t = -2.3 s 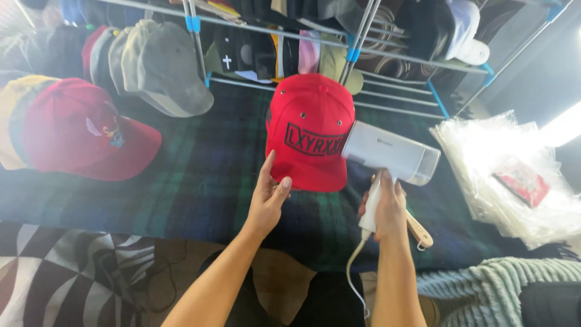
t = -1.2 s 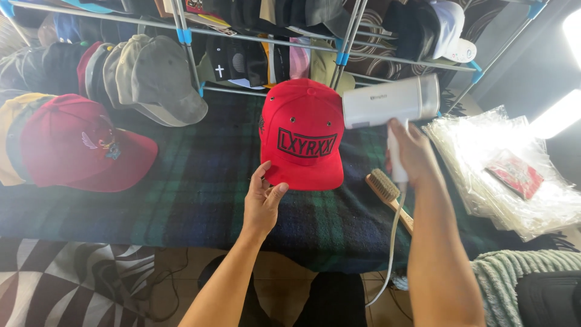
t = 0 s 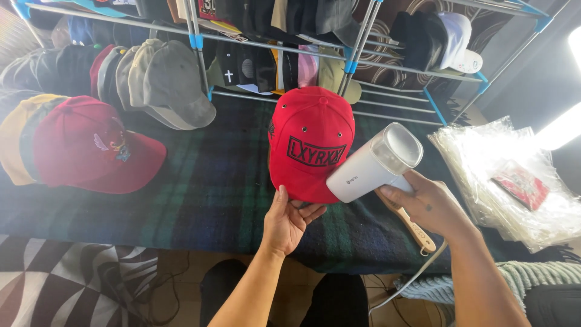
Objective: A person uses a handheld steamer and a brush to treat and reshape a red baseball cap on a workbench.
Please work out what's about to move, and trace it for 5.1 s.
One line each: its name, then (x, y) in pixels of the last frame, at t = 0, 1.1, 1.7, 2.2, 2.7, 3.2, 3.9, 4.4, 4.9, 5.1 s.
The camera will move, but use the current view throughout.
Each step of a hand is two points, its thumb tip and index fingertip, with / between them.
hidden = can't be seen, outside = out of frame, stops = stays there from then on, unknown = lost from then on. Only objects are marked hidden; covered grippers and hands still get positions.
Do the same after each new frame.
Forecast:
white handheld steamer: (375, 164) (289, 150) (262, 123) (381, 155) (368, 160) (303, 154) (256, 121) (386, 150) (367, 160) (345, 163)
left hand: (279, 189)/(289, 174) (256, 192)/(291, 173) (259, 191)/(287, 174) (263, 190)/(296, 175) (262, 191)/(296, 172) stops
right hand: (380, 185)/(390, 176) (303, 177)/(314, 157) (274, 152)/(284, 131) (393, 176)/(389, 160) (381, 183)/(378, 163) (317, 180)/(327, 165) (266, 148)/(279, 130) (398, 174)/(397, 159) (380, 183)/(378, 162) (360, 188)/(354, 170)

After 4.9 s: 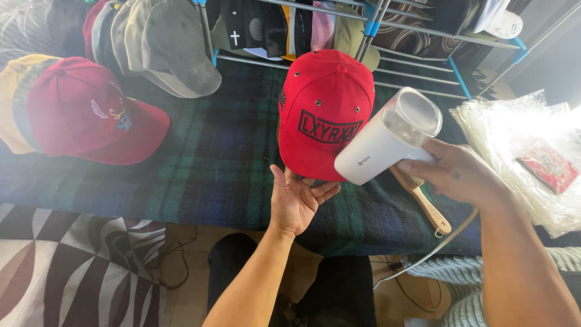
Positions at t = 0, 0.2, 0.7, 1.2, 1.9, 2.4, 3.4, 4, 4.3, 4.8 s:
white handheld steamer: (388, 138) (364, 140) (287, 111) (288, 91) (411, 57) (424, 40) (413, 119) (414, 25) (410, 26) (399, 100)
left hand: (272, 167)/(308, 148) (269, 170)/(307, 148) (268, 169)/(302, 149) (267, 172)/(295, 150) (288, 73)/(291, 65) (283, 83)/(291, 80) (278, 102)/(285, 94) stops
right hand: (402, 164)/(399, 140) (380, 168)/(373, 148) (299, 139)/(312, 115) (292, 134)/(312, 115) (399, 94)/(413, 95) (427, 57)/(427, 69) (418, 129)/(405, 140) (423, 47)/(430, 54) (420, 36)/(418, 61) (408, 107)/(400, 121)

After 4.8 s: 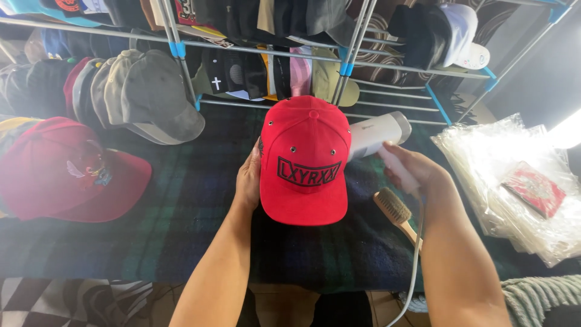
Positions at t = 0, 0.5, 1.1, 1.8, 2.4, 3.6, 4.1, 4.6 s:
white handheld steamer: (377, 136) (399, 169) (384, 158) (364, 63) (373, 133) (420, 149) (321, 145) (235, 224)
left hand: (254, 150)/(262, 140) (254, 150)/(262, 139) (254, 150)/(263, 140) (257, 134)/(267, 128) (255, 136)/(268, 130) (244, 166)/(252, 162) (255, 191)/(266, 178) (284, 248)/(285, 227)
right hand: (386, 143)/(380, 156) (402, 191)/(391, 199) (387, 171)/(379, 185) (377, 76)/(389, 79) (379, 140)/(376, 157) (417, 185)/(412, 187) (331, 194)/(339, 159) (280, 280)/(276, 236)

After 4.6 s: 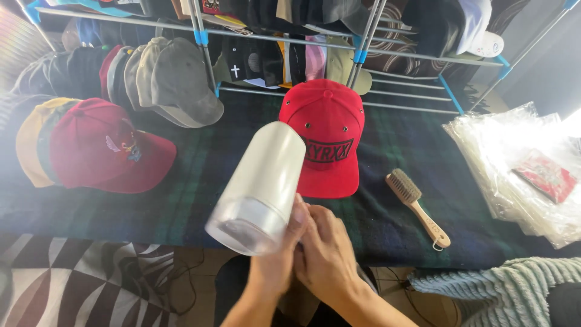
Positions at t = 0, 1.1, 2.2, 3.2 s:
white handheld steamer: (259, 188) (245, 157) (197, 150) (442, 137)
left hand: (303, 209)/(303, 194) (265, 173)/(262, 187) (226, 165)/(230, 170) (266, 183)/(264, 179)
right hand: (298, 240)/(296, 199) (355, 165)/(360, 154) (363, 214)/(355, 210) (447, 176)/(445, 169)

